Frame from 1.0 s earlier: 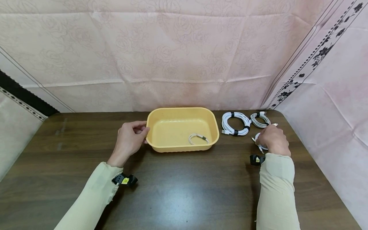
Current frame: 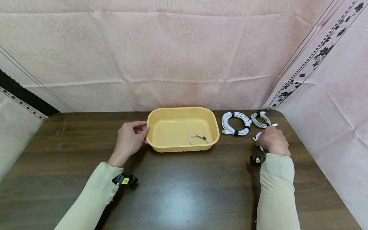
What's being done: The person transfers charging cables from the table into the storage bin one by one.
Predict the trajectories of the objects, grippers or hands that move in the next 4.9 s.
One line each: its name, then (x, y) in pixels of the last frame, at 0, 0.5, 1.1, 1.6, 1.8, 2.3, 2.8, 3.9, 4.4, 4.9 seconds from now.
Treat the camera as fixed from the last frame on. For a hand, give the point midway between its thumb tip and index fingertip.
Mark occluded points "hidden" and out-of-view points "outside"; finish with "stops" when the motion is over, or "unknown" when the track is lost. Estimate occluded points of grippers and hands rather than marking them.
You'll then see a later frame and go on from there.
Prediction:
small coiled white charging cable: (263, 141) (262, 139) (262, 137) (261, 136) (261, 135) (261, 135) (260, 134) (259, 132) (258, 131) (256, 130)
right hand: (261, 142) (259, 141) (257, 139) (256, 138) (255, 138) (255, 136) (255, 135) (253, 133) (252, 133) (250, 132)

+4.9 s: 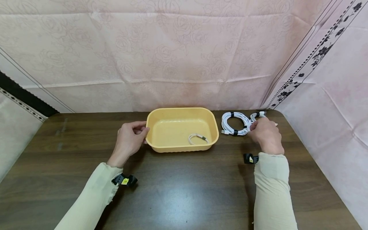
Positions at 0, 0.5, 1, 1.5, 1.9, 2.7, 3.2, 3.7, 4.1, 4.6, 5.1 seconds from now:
small coiled white charging cable: (255, 130) (254, 129) (253, 128) (252, 128) (250, 127) (248, 126) (247, 125) (247, 125) (246, 124) (244, 124) (242, 123)
right hand: (249, 132) (248, 132) (247, 131) (245, 131) (244, 130) (242, 129) (241, 128) (240, 127) stops

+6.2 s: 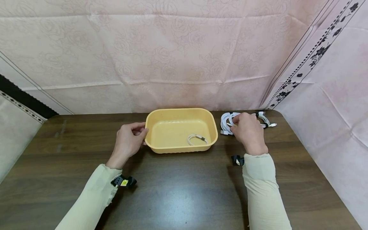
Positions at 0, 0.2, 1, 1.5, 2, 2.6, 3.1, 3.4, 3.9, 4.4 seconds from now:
small coiled white charging cable: (237, 123) (236, 123) (234, 122) (231, 121) (229, 120) (226, 119) (226, 118) (225, 118) stops
right hand: (232, 126) (232, 125) (229, 124) (228, 123) (226, 124) (222, 124) stops

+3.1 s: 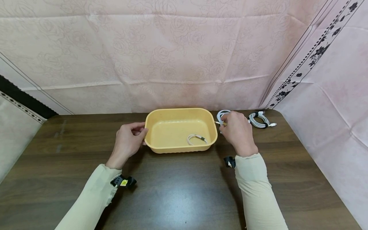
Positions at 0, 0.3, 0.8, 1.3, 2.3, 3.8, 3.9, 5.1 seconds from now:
small coiled white charging cable: (225, 118) (225, 118) (224, 118) (222, 116) (220, 115) (214, 116) (214, 116) (210, 115)
right hand: (221, 124) (221, 123) (220, 122) (219, 123) (216, 121) (211, 121) (211, 121) (207, 121)

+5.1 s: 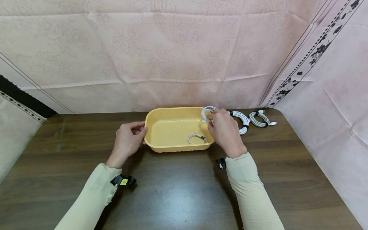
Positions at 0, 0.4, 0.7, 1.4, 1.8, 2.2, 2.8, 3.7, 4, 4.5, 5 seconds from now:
small coiled white charging cable: (210, 114) (209, 114) (208, 114) (205, 114) (204, 115) (202, 115) (200, 116) (196, 118) stops
right hand: (207, 120) (206, 120) (205, 120) (203, 121) (202, 121) (200, 121) (199, 124) (196, 125) stops

